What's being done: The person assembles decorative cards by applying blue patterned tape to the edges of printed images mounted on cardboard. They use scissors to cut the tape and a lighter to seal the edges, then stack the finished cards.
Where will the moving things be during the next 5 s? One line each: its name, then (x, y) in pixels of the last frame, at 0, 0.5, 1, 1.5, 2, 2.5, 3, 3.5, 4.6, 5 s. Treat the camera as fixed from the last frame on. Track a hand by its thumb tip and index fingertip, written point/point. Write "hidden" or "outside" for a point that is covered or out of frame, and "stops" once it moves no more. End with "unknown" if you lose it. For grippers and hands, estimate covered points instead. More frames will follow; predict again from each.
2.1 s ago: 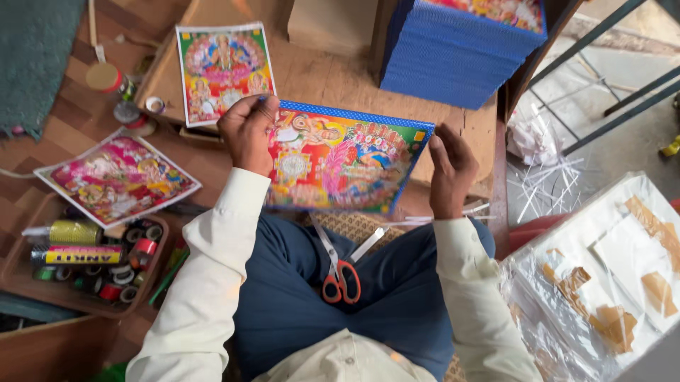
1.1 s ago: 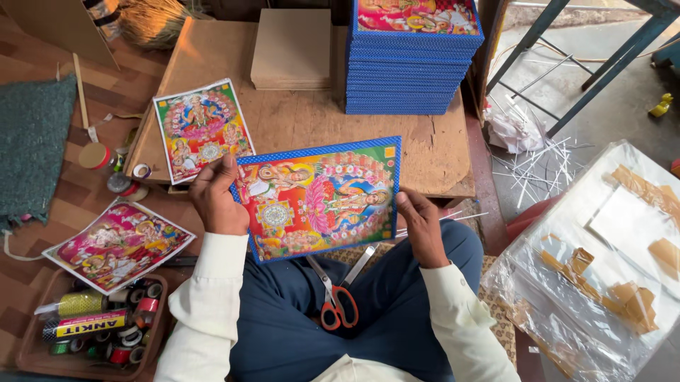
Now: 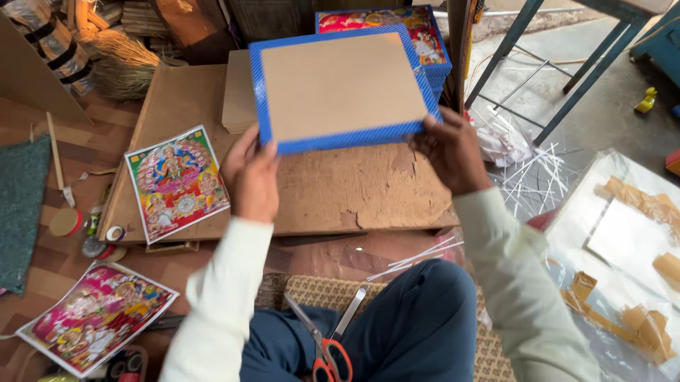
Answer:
blue-bordered deity picture card: (343, 88) (377, 31) (373, 35) (356, 40) stops
stack of plain brown cardboard sheets: (241, 90) (241, 90) (241, 90) (241, 90) (241, 90) (260, 97) (256, 99) (275, 195) (290, 205) (290, 205)
green and red Lakshmi print: (177, 184) (177, 184) (177, 184) (177, 184) (177, 184) (177, 184) (177, 184) (177, 184) (177, 184) (167, 195)
left hand: (272, 144)/(265, 121) (332, 71)/(322, 53) (333, 85)/(326, 64) (328, 142)/(316, 126) (284, 142)/(266, 108) (243, 114)/(224, 119) (247, 130)/(238, 136) (274, 244)/(262, 241) (158, 227)/(153, 234) (162, 233)/(164, 241)
right hand: (431, 119)/(419, 111) (445, 61)/(453, 52) (444, 79)/(450, 58) (452, 85)/(457, 59) (358, 195)/(364, 169) (284, 165)/(311, 135) (296, 134)/(300, 127) (341, 237)/(340, 219) (371, 227)/(373, 222) (369, 224)/(369, 222)

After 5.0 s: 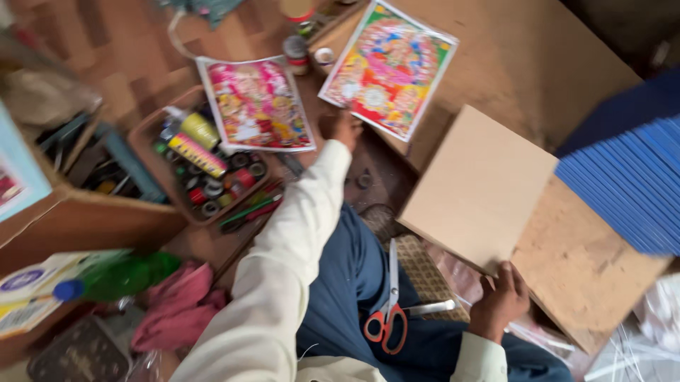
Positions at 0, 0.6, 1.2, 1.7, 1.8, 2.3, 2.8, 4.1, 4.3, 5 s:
green and red Lakshmi print: (389, 70) (390, 68) (381, 82) (362, 106) (353, 118) (444, 155) (544, 246) (479, 191) (481, 193) (480, 188)
left hand: (349, 95)/(342, 101) (351, 95)/(346, 101) (335, 102)/(332, 108) (315, 115)/(306, 127) (305, 122)/(299, 128) (389, 162)/(390, 153) (527, 193)/(532, 184) (402, 221)/(400, 198) (404, 231)/(406, 201) (406, 223)/(409, 205)
right hand: (508, 265)/(506, 262) (493, 271)/(509, 261) (515, 261)/(509, 259) (509, 259)/(507, 257) (511, 262)/(509, 259) (476, 266)/(481, 277) (498, 285)/(536, 277) (476, 272)/(476, 266) (483, 276)/(496, 273) (473, 263)/(498, 254)

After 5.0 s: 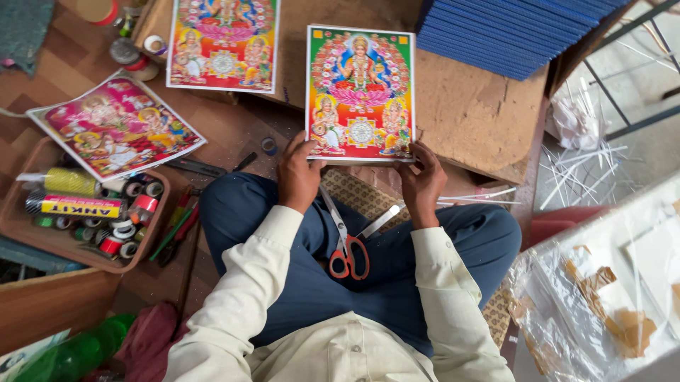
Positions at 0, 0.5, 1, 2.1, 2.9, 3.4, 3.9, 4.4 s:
green and red Lakshmi print: (361, 93) (361, 94) (361, 93) (357, 119) (358, 105) (351, 99) (341, 104) (355, 125)
orange-handled scissors: (343, 238) (343, 238) (343, 238) (343, 238) (348, 249) (382, 248) (387, 260) (378, 250)
left hand: (322, 161)/(314, 143) (324, 161)/(311, 136) (323, 160)/(312, 138) (293, 158)/(272, 136) (347, 167)/(350, 173) (356, 148)/(357, 153) (345, 161)/(346, 160) (366, 184)/(366, 181)
right hand: (396, 164)/(411, 145) (396, 164)/(411, 148) (396, 164)/(411, 151) (382, 208)/(389, 200) (351, 254)/(346, 253) (385, 252)/(364, 253) (391, 264)/(365, 260) (373, 257)/(363, 250)

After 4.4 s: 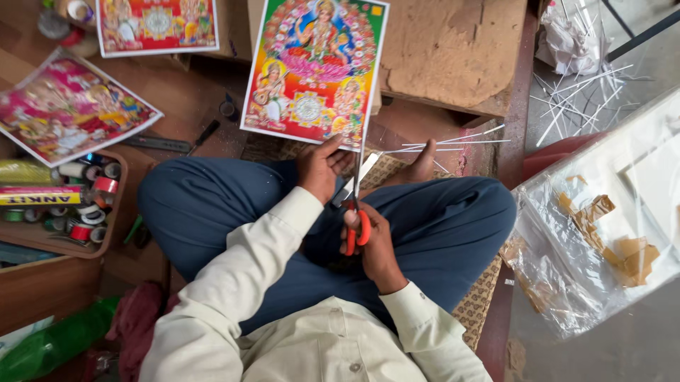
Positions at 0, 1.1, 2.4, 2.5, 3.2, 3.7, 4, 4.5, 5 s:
green and red Lakshmi print: (316, 72) (321, 84) (338, 85) (340, 85) (341, 86) (344, 85) (345, 90) (345, 99) (349, 104)
orange-handled scissors: (356, 205) (361, 198) (373, 189) (375, 188) (382, 177) (383, 176) (391, 167) (398, 156) (408, 152)
left hand: (339, 138)/(341, 135) (349, 143)/(352, 137) (362, 155)/(365, 146) (363, 154)/(366, 147) (364, 158)/(369, 153) (368, 158)/(371, 152) (366, 167)/(372, 161) (366, 172)/(374, 166) (366, 177)/(373, 169)
right hand: (350, 212)/(342, 207) (348, 209)/(352, 196) (362, 195)/(361, 190) (364, 194)/(361, 189) (375, 179)/(369, 180) (377, 173)/(372, 176) (385, 163)/(379, 172) (394, 151)/(389, 164) (401, 144)/(414, 141)

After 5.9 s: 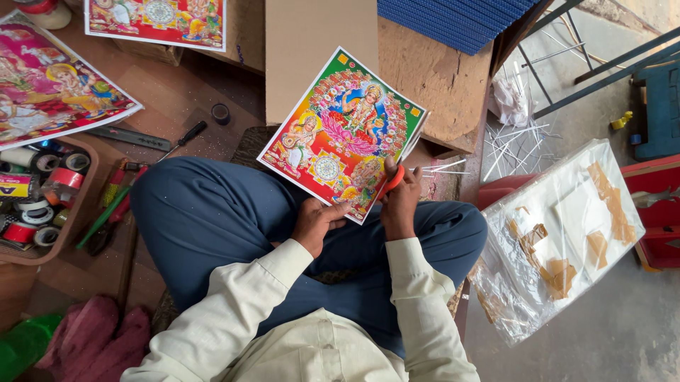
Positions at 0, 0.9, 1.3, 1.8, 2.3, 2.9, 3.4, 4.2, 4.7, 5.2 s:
green and red Lakshmi print: (343, 135) (325, 70) (321, 60) (321, 55) (320, 56) (321, 64) (320, 71) stops
orange-handled scissors: (399, 166) (331, 230) stops
plastic packet of clear sheets with brown tape: (555, 239) (555, 239) (555, 239) (555, 239) (555, 239) (555, 239) (555, 239) (536, 264) (557, 257) (558, 241)
left hand: (345, 205)/(349, 201) (294, 141)/(304, 111) (278, 129)/(278, 97) (279, 128)/(273, 98) (280, 130)/(257, 87) (276, 137)/(267, 120) (350, 165)/(344, 132) (474, 264)/(478, 256) (487, 270)/(486, 272) (489, 268)/(491, 268)
right hand: (392, 159)/(387, 171) (350, 228)/(349, 207) (362, 139)/(371, 112) (363, 131)/(368, 114) (361, 135)/(380, 115) (358, 142)/(369, 125) (475, 279)/(479, 279) (455, 294)/(446, 290) (478, 246)/(498, 243) (548, 224)/(562, 221)

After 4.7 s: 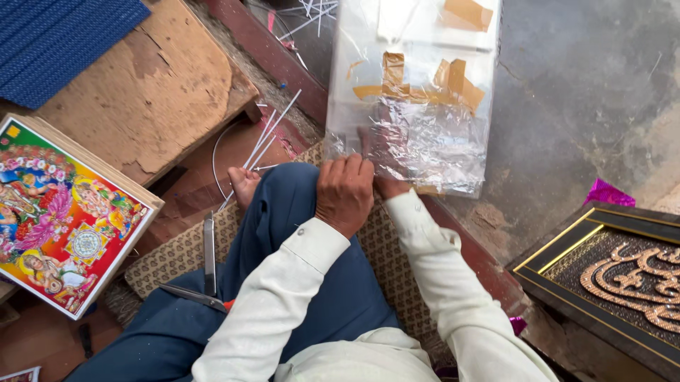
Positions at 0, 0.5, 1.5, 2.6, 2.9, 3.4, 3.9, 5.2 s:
clear plastic sheet: hidden hidden hidden (266, 294) (153, 298) (41, 205) (79, 201) (73, 218)
plastic packet of clear sheets with brown tape: (414, 80) (416, 50) (416, 54) (411, 80) stops
left hand: (365, 173)/(365, 177) (370, 164)/(369, 164) (371, 160)/(368, 157) (219, 284)/(218, 271) outside outside (37, 237)/(15, 241) (106, 289)/(80, 285)
right hand: (367, 134)/(377, 114) (406, 33)/(412, 14) (388, 131)/(392, 124) outside (238, 240)/(241, 199) (131, 173)/(133, 167) (148, 172)/(155, 164) (177, 203)/(160, 180)

